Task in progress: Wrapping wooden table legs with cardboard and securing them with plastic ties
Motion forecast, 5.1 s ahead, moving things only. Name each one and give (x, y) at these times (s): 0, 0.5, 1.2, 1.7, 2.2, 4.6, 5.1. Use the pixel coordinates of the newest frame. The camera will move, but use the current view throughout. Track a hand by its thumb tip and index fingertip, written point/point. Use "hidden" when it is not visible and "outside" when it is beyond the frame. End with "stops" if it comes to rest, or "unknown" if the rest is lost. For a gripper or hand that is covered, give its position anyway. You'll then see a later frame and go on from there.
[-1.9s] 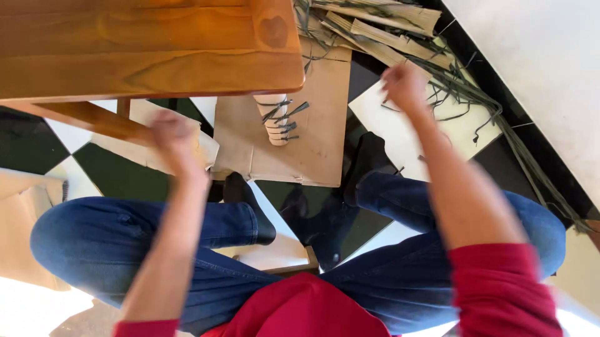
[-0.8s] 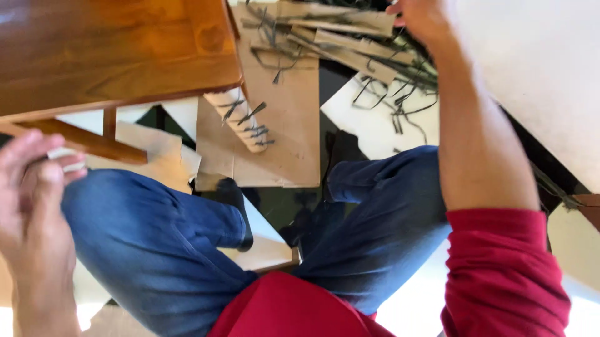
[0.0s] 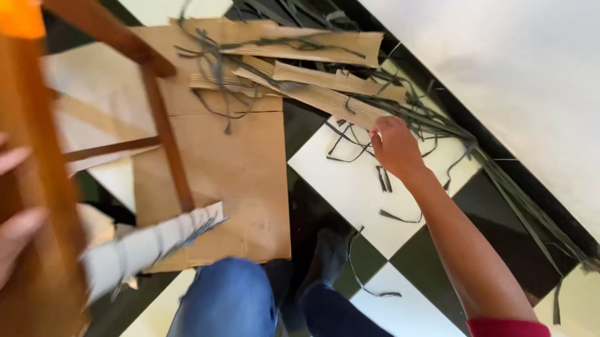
folded cardboard strip: (339, 81) (347, 98) (264, 41) (199, 108) (181, 116) (190, 145) (195, 158)
right hand: (371, 130)/(374, 128) (349, 115)/(348, 110) (278, 58)/(277, 52) (217, 115)/(211, 117) (186, 104)/(188, 105) (165, 27)/(182, 30) (240, 80)/(246, 78)

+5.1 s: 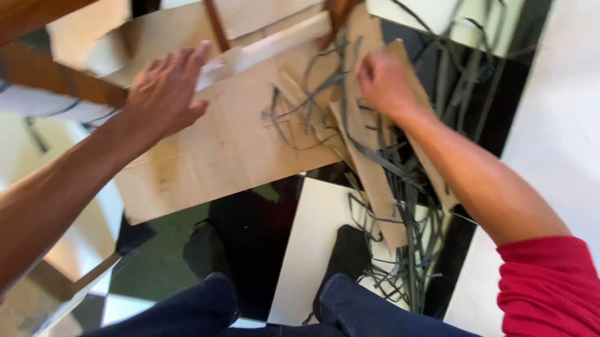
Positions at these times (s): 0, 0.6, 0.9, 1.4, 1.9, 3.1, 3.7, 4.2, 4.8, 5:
folded cardboard strip: (238, 61) (223, 81) (223, 81) (223, 81) (241, 51) (240, 66) (243, 59) (263, 56) stops
short dark plastic tie: hidden (357, 129) (359, 124) (262, 104) (281, 103) (261, 51) (267, 44) (293, 35) (285, 38) (282, 42)
left hand: (202, 102)/(200, 42) (211, 141)/(225, 113) (213, 140)/(220, 112) (225, 105)/(233, 99) (258, 65)/(257, 46) (254, 37)/(250, 34) (255, 48)/(259, 39) (288, 52)/(291, 41) (281, 48)/(286, 36) (274, 41)/(271, 38)
right hand: (362, 69)/(368, 75) (367, 140)/(373, 135) (353, 101)/(356, 100) (264, 106)/(270, 114) (283, 95)/(283, 105) (266, 55)/(262, 78) (266, 31)/(273, 49) outside/(284, 10) outside outside

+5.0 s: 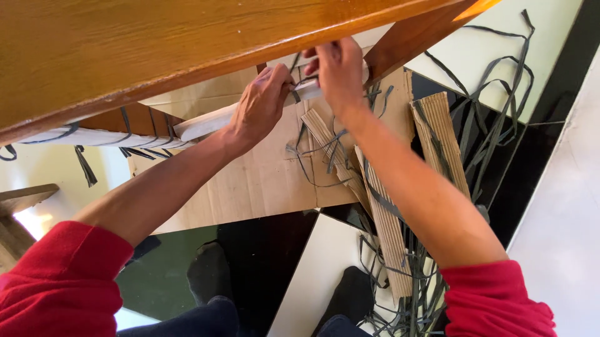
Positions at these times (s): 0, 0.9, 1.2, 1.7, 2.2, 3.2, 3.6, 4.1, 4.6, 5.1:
folded cardboard strip: (276, 100) (267, 106) (255, 108) (244, 110) stops
short dark plastic tie: (296, 88) (300, 98) (285, 96) (279, 99) (289, 80) (308, 84) (290, 90) stops
left hand: (289, 86)/(286, 84) (295, 69)/(296, 68) (274, 75)/(273, 86) (280, 77)/(275, 79) (280, 85)/(281, 88) (312, 84)/(309, 79) (281, 89)/(289, 76) (285, 73)/(278, 87) (294, 82)/(286, 81) (288, 85)/(290, 88)
right hand: (316, 36)/(310, 38) (283, 104)/(283, 94) (285, 119)/(280, 121) (296, 114)/(294, 113) (295, 94)/(294, 80) (290, 93)/(300, 102) (288, 90)/(288, 90) (287, 91)/(287, 86) (289, 92)/(294, 89) (289, 95)/(293, 92)

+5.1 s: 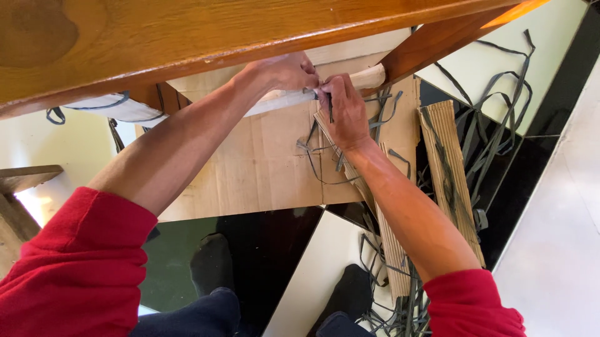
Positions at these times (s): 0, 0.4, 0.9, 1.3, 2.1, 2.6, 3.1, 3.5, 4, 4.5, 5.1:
folded cardboard strip: (291, 97) (291, 97) (291, 97) (291, 97) (291, 97) (291, 97) (291, 97) (291, 97) (291, 97) (291, 97) (269, 104)
short dark plastic tie: (318, 91) (318, 85) (316, 86) (313, 81) (318, 73) (313, 85) (312, 89) (309, 94) (309, 93) (319, 86) (281, 114)
left hand: (315, 84)/(314, 87) (318, 75)/(313, 80) (306, 68)/(304, 68) (307, 76)/(299, 72) (306, 72)/(305, 69) (301, 66)/(304, 73) (304, 84)/(302, 82) (305, 81)/(310, 79) (307, 77)/(313, 81) (317, 71)/(308, 76) (255, 109)/(267, 91)
right hand: (319, 92)/(324, 89) (322, 90)/(327, 87) (326, 110)/(326, 97) (317, 70)/(322, 66) (309, 83)/(311, 81) (312, 79)/(313, 82) (318, 87)/(316, 83) (315, 91)/(321, 86) (314, 90)/(317, 85) (322, 98)/(323, 92) (387, 128)/(394, 129)

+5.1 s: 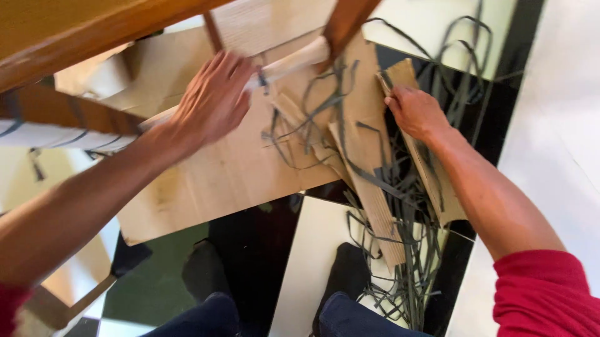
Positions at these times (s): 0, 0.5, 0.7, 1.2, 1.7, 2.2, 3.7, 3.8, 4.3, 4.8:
folded cardboard strip: (246, 82) (240, 94) (244, 95) (243, 99) (247, 97) (251, 101) (232, 108) (223, 114) (216, 123) (216, 123)
thin dark plastic tie: (305, 131) (305, 131) (305, 131) (329, 148) (311, 129) (278, 128) (233, 108) (231, 110) (216, 107) (230, 112)
left hand: (243, 90)/(254, 68) (179, 152)/(185, 111) (183, 145)/(188, 99) (210, 118)/(196, 97) (217, 112)/(201, 97) (219, 113)/(207, 100) (215, 84)/(205, 85) (210, 88)/(202, 87) (200, 100)/(198, 102) (219, 123)/(219, 127)
right hand: (390, 100)/(397, 101) (360, 131)/(361, 128) (334, 135)/(324, 129) (328, 135)/(330, 133) (300, 122)/(307, 122) (268, 124)/(268, 130) (225, 106)/(234, 134) (223, 108)/(224, 129) (220, 99)/(218, 123) (230, 84)/(223, 80)

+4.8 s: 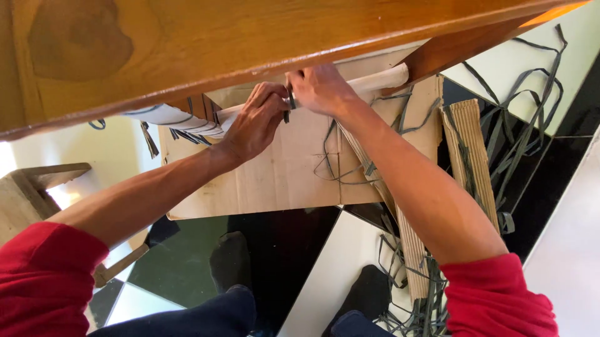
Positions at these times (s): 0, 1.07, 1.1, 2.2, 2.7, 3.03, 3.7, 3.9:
thin dark plastic tie: (289, 101) (287, 101) (287, 99) (296, 119) (280, 146) (286, 140) (293, 133) (293, 131)
left hand: (286, 107)/(287, 111) (283, 92)/(277, 87) (283, 93)/(277, 87) (288, 87)/(285, 94) (254, 108)/(253, 117) (275, 123)/(269, 125) (293, 148)/(293, 145) (295, 128)/(293, 130)
right hand: (292, 76)/(285, 72) (306, 124)/(304, 102) (306, 124)/(306, 96) (305, 146)/(301, 144) (291, 171)/(285, 169) (300, 155)/(293, 152) (289, 126)/(289, 127) (287, 133)/(288, 136)

